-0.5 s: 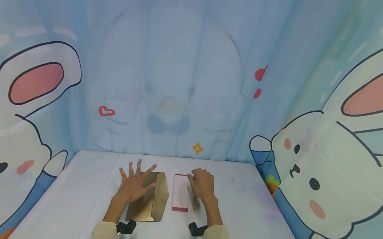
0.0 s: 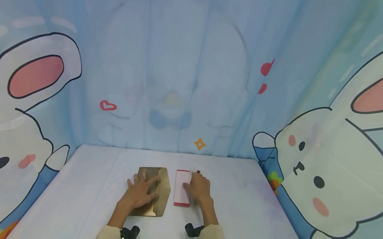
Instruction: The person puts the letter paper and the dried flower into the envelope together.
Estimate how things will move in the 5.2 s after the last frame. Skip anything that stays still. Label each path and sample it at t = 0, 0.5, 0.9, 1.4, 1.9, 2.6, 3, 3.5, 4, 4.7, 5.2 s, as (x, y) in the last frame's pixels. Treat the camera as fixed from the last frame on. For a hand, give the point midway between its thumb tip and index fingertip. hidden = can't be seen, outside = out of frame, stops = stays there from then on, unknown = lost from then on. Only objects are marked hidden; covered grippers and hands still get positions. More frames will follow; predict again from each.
white letter paper with red edges: (183, 188) (183, 188) (181, 186) (171, 184) (166, 188) (161, 189) (159, 189) (157, 189) (156, 189) hidden hidden
right hand: (198, 181) (196, 182) (199, 179) (190, 180) (185, 183) (180, 183) (176, 183) (173, 183) (170, 184) stops

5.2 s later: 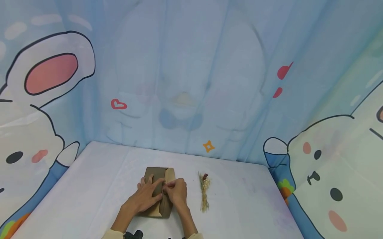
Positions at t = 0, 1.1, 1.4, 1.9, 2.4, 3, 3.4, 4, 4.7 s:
small dried flower bunch: (205, 191) (205, 191) (205, 190) (205, 190) (199, 188) (186, 185) (180, 185) (173, 186) (167, 186)
right hand: (177, 184) (218, 179) (218, 185) (218, 185) (212, 181) (199, 178) (193, 178) (185, 179) (176, 183)

